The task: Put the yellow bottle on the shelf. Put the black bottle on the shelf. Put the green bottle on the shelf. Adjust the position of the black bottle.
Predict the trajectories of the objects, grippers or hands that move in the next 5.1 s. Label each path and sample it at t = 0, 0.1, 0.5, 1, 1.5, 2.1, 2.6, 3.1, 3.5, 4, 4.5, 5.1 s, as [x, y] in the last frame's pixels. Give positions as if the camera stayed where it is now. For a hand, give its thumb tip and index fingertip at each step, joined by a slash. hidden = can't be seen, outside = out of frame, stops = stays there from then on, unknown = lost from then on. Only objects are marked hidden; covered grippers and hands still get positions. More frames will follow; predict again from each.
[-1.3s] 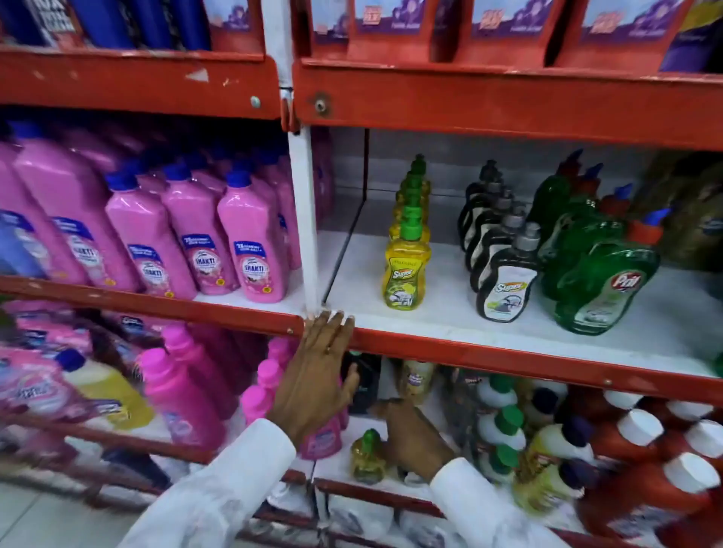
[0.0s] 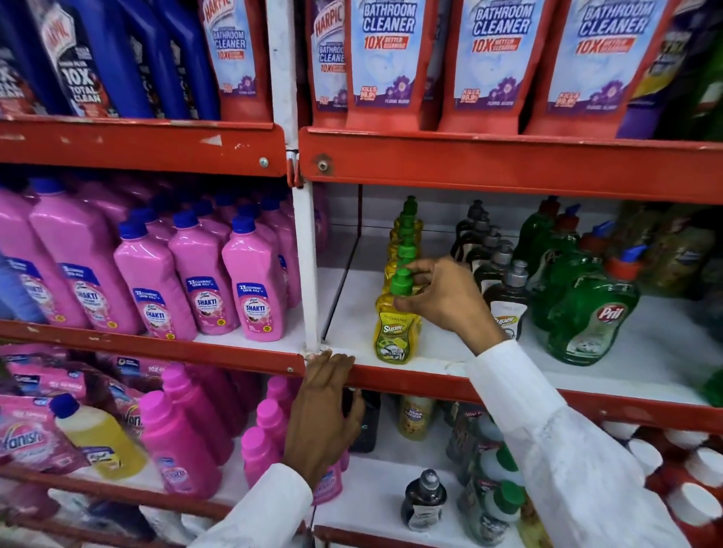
black dish soap bottle with grey cap: [424, 503] [424, 503] [424, 503] [446, 478] [533, 337] [512, 338] [517, 336] [517, 336] [517, 336] [517, 336] [517, 336] [506, 338]
green Pril bottle: [714, 386] [714, 386] [714, 386] [714, 386] [714, 386] [714, 386] [714, 386] outside [648, 335] [624, 338] stops
left hand: [357, 393]/[352, 358] [367, 395]/[360, 358] [390, 397]/[381, 366] [404, 403]/[402, 370] [444, 393]/[439, 373] [499, 416]/[492, 380] [554, 434]/[553, 386] [561, 414]/[562, 382] [569, 399]/[563, 366] [605, 384]/[588, 352] [549, 363]/[560, 347] [486, 371]/[486, 338]
right hand: [389, 304]/[400, 274] [397, 308]/[408, 275] [444, 455]/[433, 438] [443, 472]/[442, 455] [534, 315]/[533, 278] [537, 322]/[546, 283] [717, 373]/outside [699, 343]/outside [589, 335]/[649, 325] [634, 377]/[629, 350] [663, 383]/[692, 358] [522, 367]/[519, 342]

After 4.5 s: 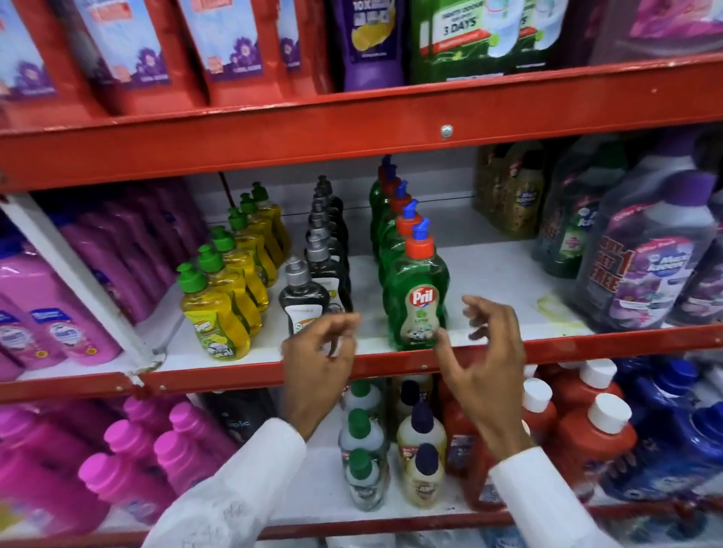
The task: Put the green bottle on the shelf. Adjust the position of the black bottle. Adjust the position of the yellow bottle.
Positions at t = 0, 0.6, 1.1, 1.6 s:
black dish soap bottle with grey cap: [305, 305] [322, 314] stops
left hand: [350, 332]/[355, 315] [311, 350]/[307, 318] [291, 346]/[291, 317] [206, 347]/[200, 319]
right hand: [442, 332]/[463, 303] [337, 341]/[336, 316] [341, 336]/[352, 312] [229, 345]/[236, 319]

